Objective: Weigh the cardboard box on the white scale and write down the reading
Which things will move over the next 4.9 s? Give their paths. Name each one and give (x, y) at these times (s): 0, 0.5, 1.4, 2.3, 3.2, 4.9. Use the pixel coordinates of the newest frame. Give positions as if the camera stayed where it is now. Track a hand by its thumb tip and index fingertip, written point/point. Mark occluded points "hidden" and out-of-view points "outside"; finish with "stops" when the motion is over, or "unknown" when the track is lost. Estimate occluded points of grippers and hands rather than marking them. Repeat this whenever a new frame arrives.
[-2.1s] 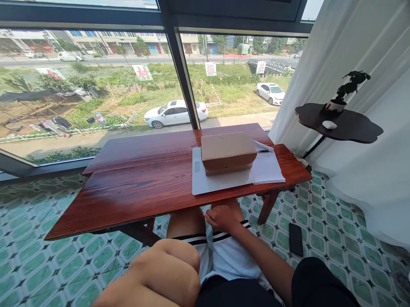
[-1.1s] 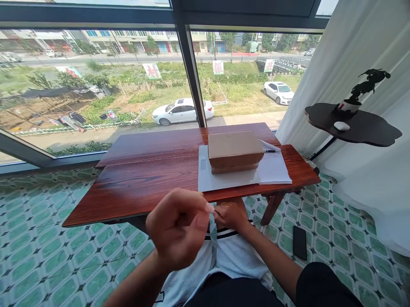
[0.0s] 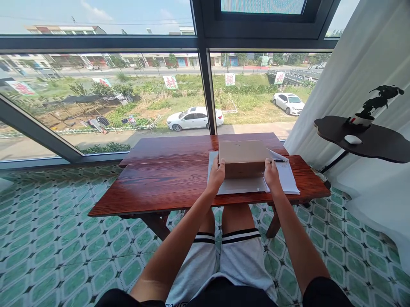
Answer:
brown cardboard box: (243, 158) (242, 155) (184, 154) (180, 166) (176, 168) (176, 168)
black pen: (278, 161) (278, 161) (278, 161) (278, 161) (278, 161) (306, 167)
left hand: (222, 158)/(221, 152) (218, 156)/(216, 149) (152, 160)/(156, 153) (148, 173)/(150, 166) (208, 155)/(211, 137) (282, 210)/(288, 203)
right hand: (267, 158)/(264, 157) (266, 157)/(262, 155) (207, 154)/(206, 151) (198, 163)/(200, 158) (227, 158)/(225, 155) (291, 158)/(291, 159)

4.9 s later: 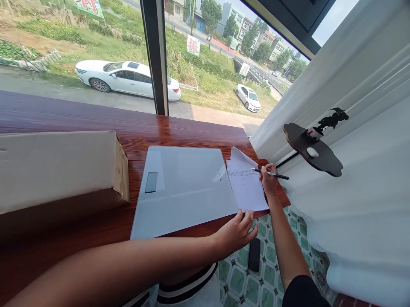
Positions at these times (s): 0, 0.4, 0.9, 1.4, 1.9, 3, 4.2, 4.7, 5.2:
black pen: (271, 174) (272, 176) (268, 175) (268, 174) (268, 174) (249, 167) (245, 166) (245, 168) hidden
left hand: (251, 233)/(257, 224) (250, 233)/(257, 224) (251, 233)/(257, 223) (251, 234)/(257, 224) (251, 233)/(257, 224) (249, 231)/(257, 223) (172, 259)/(192, 248) (78, 245)/(90, 248) (102, 234)/(104, 240)
right hand: (263, 167)/(261, 167) (254, 169)/(259, 176) (253, 169)/(256, 177) (254, 169)/(256, 177) (254, 168)/(256, 176) (256, 169)/(258, 162) (251, 168)/(253, 167) (253, 167)/(254, 168) unknown

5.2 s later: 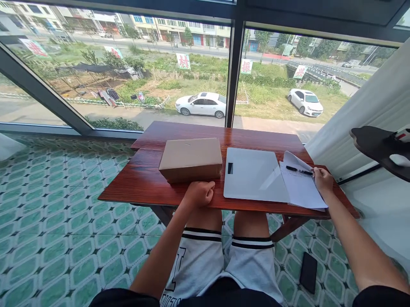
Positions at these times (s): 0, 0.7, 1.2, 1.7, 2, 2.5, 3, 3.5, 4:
brown cardboard box: (192, 159) (192, 159) (192, 159) (195, 159) (194, 159) (195, 158) (195, 154) (211, 149) (244, 149)
left hand: (209, 189)/(209, 193) (205, 189)/(212, 188) (162, 170)/(155, 157) (163, 160)/(153, 151) (162, 160)/(163, 155) (164, 162)/(165, 155) (163, 158)/(163, 149) (180, 152)/(181, 142) (218, 149)/(218, 140)

